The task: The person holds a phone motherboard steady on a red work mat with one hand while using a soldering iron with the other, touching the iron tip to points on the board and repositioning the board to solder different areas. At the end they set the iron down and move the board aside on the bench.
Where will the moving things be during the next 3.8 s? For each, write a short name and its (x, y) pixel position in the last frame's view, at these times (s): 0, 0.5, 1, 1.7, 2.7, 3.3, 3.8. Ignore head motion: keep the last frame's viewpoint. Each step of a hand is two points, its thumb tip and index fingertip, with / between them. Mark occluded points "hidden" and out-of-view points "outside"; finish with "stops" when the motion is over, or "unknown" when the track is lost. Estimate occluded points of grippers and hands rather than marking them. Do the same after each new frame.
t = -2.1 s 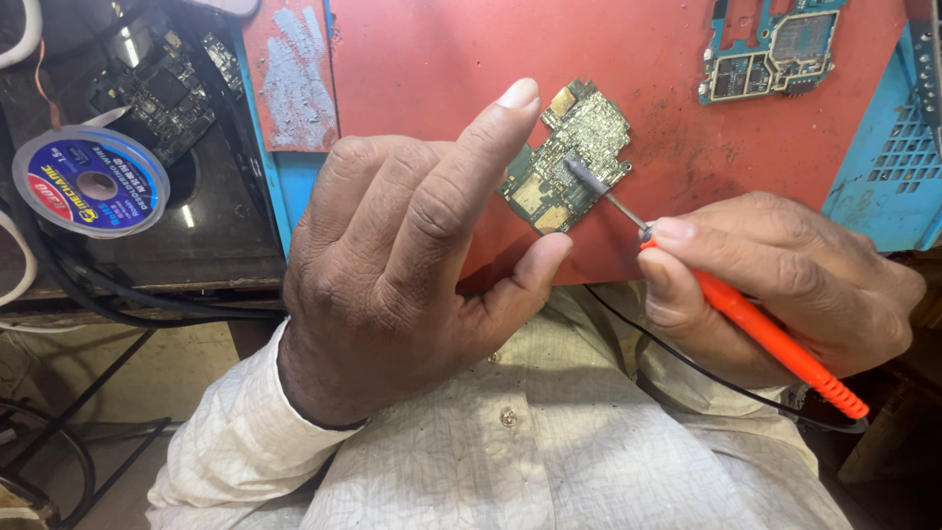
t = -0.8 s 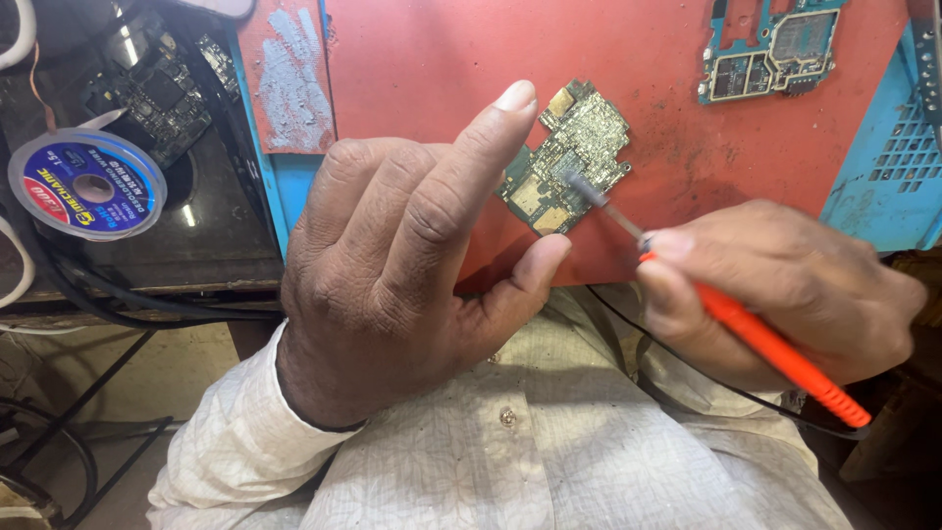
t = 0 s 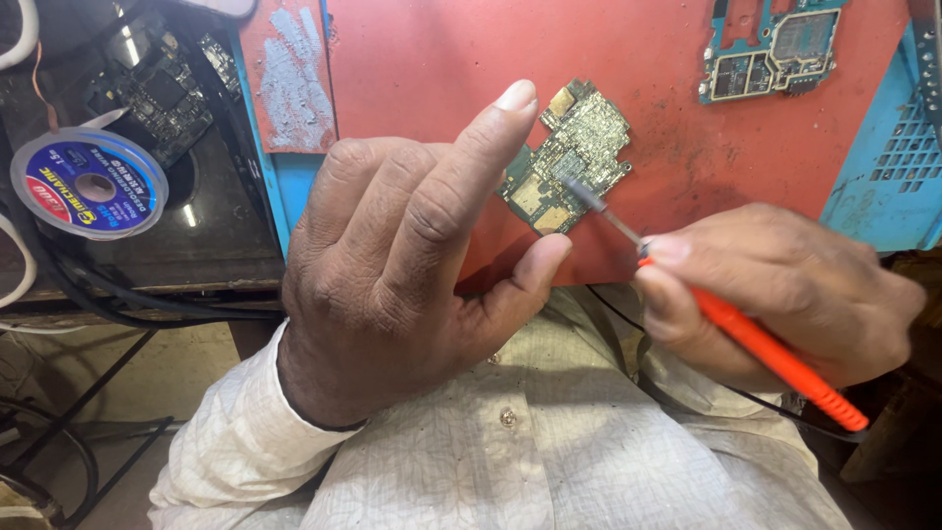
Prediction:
orange-handled soldering iron: (715, 309) (720, 309) (736, 301) (738, 306) (741, 302) (802, 310) (782, 306)
green and gold phone motherboard: (567, 160) (567, 160) (567, 160) (567, 160) (567, 160) (571, 162) (540, 167)
left hand: (510, 248)/(489, 121) (509, 243)/(481, 125) (509, 246)/(485, 123) (511, 243)/(484, 122) (506, 246)/(481, 134) (520, 251)/(544, 99) (547, 243)/(501, 36)
right hand: (644, 269)/(677, 236) (651, 266)/(684, 235) (649, 269)/(682, 235) (662, 275)/(695, 244) (660, 273)/(694, 239) (766, 283)/(796, 236) (716, 275)/(746, 229)

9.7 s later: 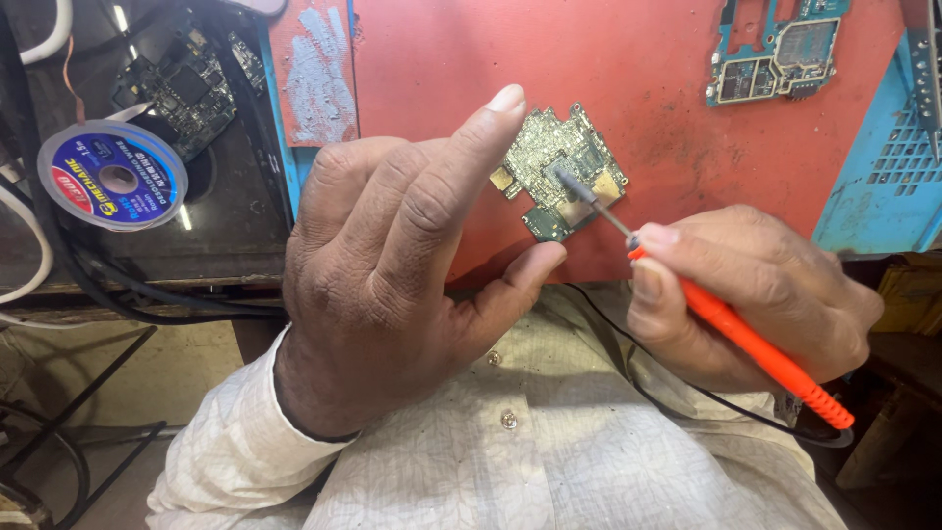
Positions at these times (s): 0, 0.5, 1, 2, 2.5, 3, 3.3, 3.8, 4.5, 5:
left hand: (538, 247)/(494, 124) (539, 247)/(493, 126) (542, 247)/(475, 233) (541, 249)/(466, 262) (542, 246)/(468, 260) (543, 247)/(467, 266) stops
right hand: (644, 248)/(669, 223) (647, 245)/(667, 220) (645, 246)/(667, 221) (644, 253)/(667, 225) (643, 259)/(666, 232) (638, 266)/(663, 242) (644, 261)/(667, 233) (646, 269)/(671, 236) (641, 271)/(666, 249) (649, 272)/(671, 244)

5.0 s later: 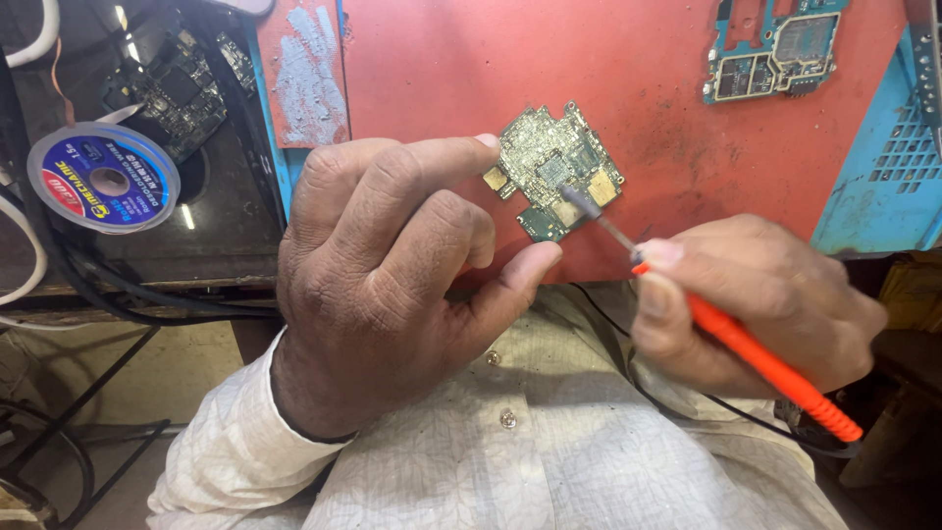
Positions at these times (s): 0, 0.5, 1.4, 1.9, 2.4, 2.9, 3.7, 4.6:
orange-handled soldering iron: (709, 319) (725, 312) (804, 299) (839, 264) (751, 289) (733, 300) (753, 289) (746, 293)
green and gold phone motherboard: (555, 168) (555, 168) (565, 178) (585, 158) (568, 143) stops
left hand: (536, 248)/(461, 270) (537, 246)/(458, 269) (507, 222)/(471, 236) (546, 234)/(582, 78) (517, 248)/(488, 80) (529, 228)/(502, 98) (536, 228)/(511, 104) (549, 227)/(513, 108)
right hand: (648, 271)/(670, 243) (649, 273)/(675, 246) (771, 291)/(779, 243) (779, 237)/(814, 204) (676, 253)/(703, 228) (666, 248)/(694, 232) stops

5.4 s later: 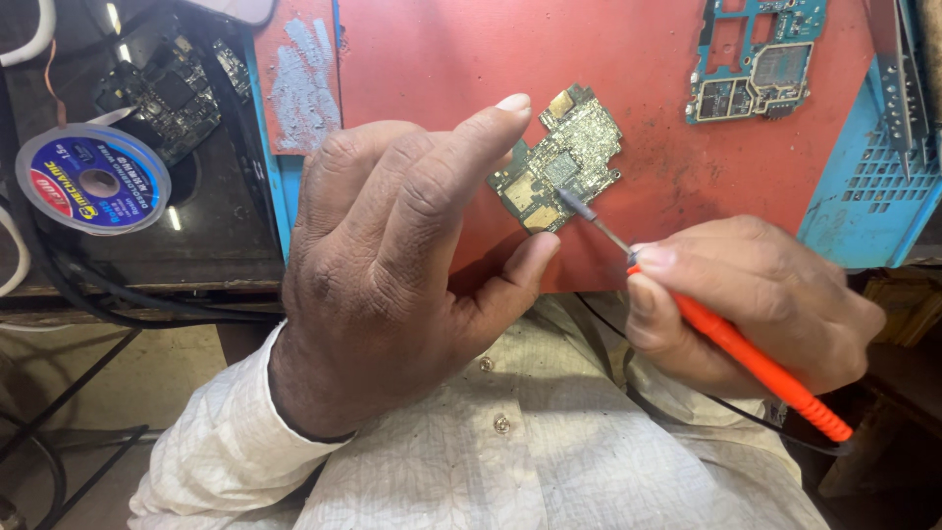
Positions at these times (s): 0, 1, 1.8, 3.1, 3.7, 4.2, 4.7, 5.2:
orange-handled soldering iron: (704, 319) (711, 310) (706, 312) (722, 298) (702, 305) (713, 295) (698, 306) (716, 294)
left hand: (539, 237)/(503, 122) (534, 238)/(502, 123) (534, 235)/(503, 121) (536, 237)/(507, 120) (538, 241)/(478, 251) stops
right hand: (640, 268)/(672, 249) (648, 258)/(677, 238) (639, 265)/(668, 244) (647, 255)/(674, 237) (640, 258)/(670, 237) (639, 259)/(669, 237) (639, 262)/(668, 243) (659, 253)/(686, 236)

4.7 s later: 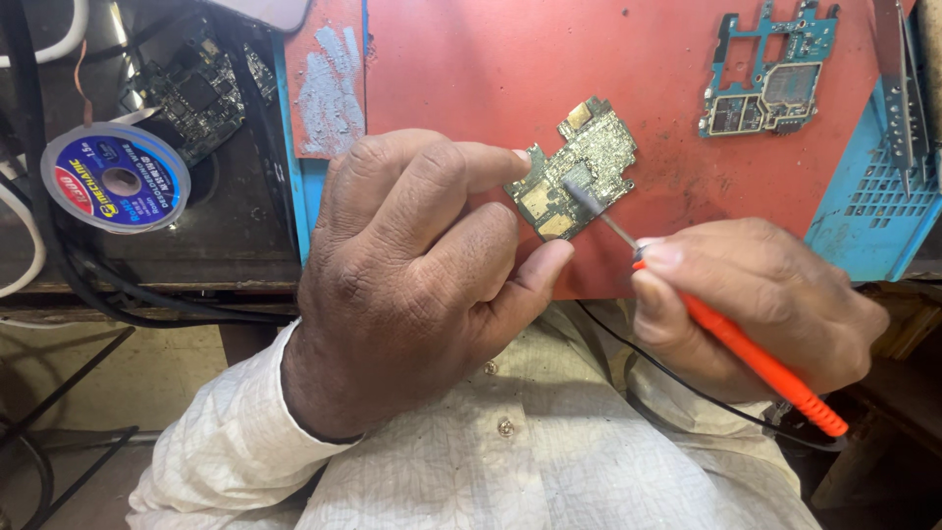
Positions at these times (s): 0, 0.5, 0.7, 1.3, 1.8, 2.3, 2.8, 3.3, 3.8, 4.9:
orange-handled soldering iron: (704, 315) (721, 304) (744, 322) (757, 301) (711, 311) (703, 306) (699, 313) (689, 321) (691, 321) (705, 317)
left hand: (550, 251)/(496, 252) (550, 250)/(494, 256) (564, 271)/(493, 263) (544, 244)/(551, 53) (536, 265)/(504, 141) (555, 256)/(522, 132) (545, 248)/(532, 123) (544, 249)/(526, 127) (543, 251)/(522, 133) (546, 252)/(525, 135)
right hand: (645, 271)/(675, 253) (665, 263)/(692, 246) (652, 308)/(671, 265) (705, 276)/(754, 234) (650, 257)/(675, 240) (641, 249)/(667, 236) (636, 254)/(663, 238) (628, 267)/(657, 248) (633, 261)/(663, 241) (633, 267)/(663, 250)

